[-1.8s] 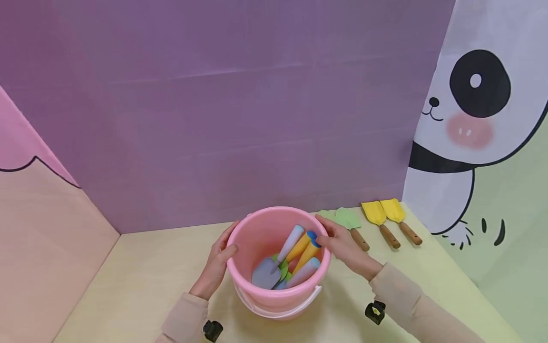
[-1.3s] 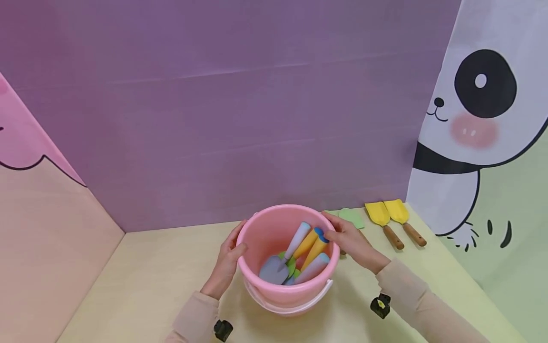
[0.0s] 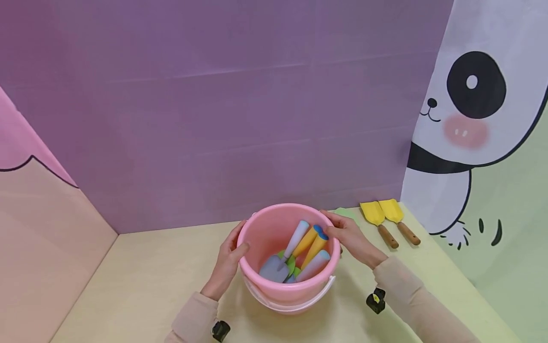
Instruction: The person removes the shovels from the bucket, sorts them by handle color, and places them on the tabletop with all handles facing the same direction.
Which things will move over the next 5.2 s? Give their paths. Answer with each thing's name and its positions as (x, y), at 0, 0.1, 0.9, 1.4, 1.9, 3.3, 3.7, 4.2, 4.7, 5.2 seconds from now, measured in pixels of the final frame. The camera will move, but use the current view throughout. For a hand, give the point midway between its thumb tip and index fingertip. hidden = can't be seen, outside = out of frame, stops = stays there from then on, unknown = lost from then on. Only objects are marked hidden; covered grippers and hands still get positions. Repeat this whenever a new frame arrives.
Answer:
light blue toy shovel: (284, 256) (284, 256) (284, 256) (284, 256) (284, 256) (271, 256) (267, 258) (265, 259) (265, 257) (261, 261)
left hand: (242, 229) (241, 230) (261, 220) (283, 215) (301, 226) (269, 223) (265, 229) (262, 233) (252, 231) (250, 238)

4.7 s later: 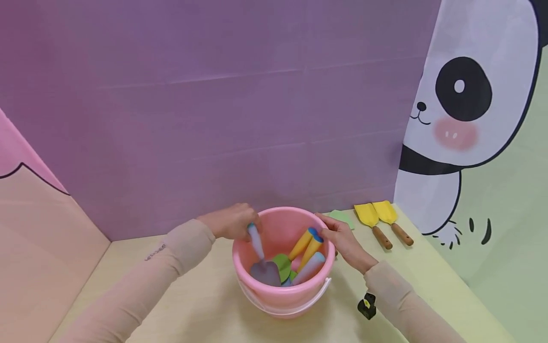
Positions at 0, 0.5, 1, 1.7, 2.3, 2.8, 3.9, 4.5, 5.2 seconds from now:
light blue toy shovel: (261, 258) (260, 261) (261, 263) (260, 260) (258, 249) (256, 238) (212, 213) (182, 214) (151, 229)
left hand: (247, 233) (246, 241) (249, 250) (246, 246) (241, 240) (235, 236) (188, 220) (162, 224) (136, 236)

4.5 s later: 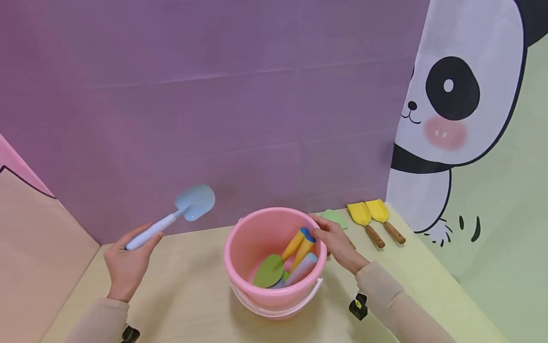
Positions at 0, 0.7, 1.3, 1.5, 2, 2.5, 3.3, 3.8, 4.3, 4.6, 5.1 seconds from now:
light blue toy shovel: (173, 217) (141, 233) (129, 250) (130, 254) (128, 262) (130, 263) (131, 265) stops
left hand: (152, 228) (127, 240) (116, 255) (117, 260) (118, 267) (123, 270) (121, 275) (121, 274) (112, 277) (111, 257) (163, 227)

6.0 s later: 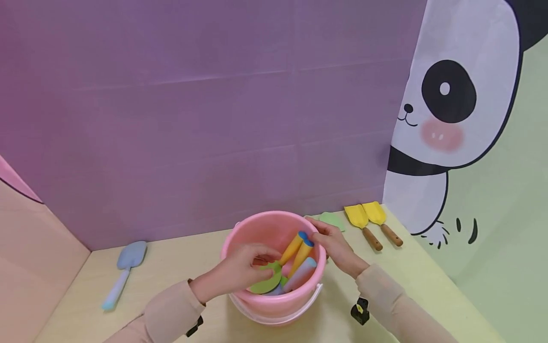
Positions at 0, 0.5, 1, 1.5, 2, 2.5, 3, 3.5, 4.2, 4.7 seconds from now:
light blue toy shovel: (293, 281) (293, 281) (293, 281) (296, 282) (270, 274) (256, 272) (255, 272) (262, 276) (257, 273) (255, 276)
left hand: (272, 263) (292, 261) (300, 266) (292, 285) (269, 262) (254, 259) (252, 261) (255, 260) (254, 260) (248, 269)

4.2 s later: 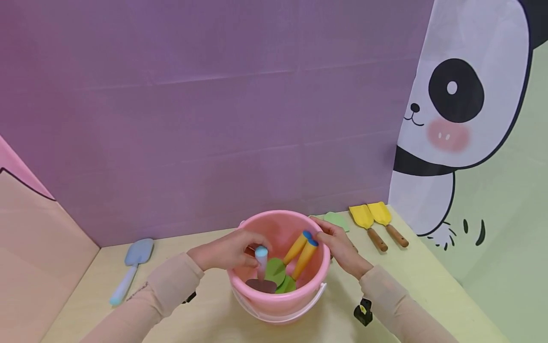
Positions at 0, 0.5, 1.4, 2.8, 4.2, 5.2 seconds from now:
light blue toy shovel: (261, 272) (259, 275) (267, 268) (207, 234) (177, 248) (164, 263)
left hand: (258, 259) (252, 267) (249, 259) (184, 245) (166, 255) (154, 267)

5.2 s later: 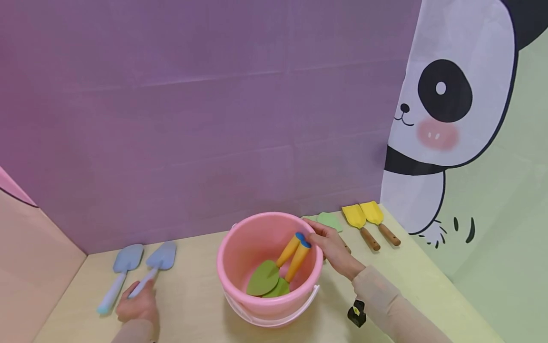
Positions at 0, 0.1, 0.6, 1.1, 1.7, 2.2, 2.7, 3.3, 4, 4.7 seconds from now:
left hand: (143, 274) (141, 276) (141, 281) (142, 287) (136, 289) (137, 286) (131, 286) (123, 289) (123, 294) (123, 275)

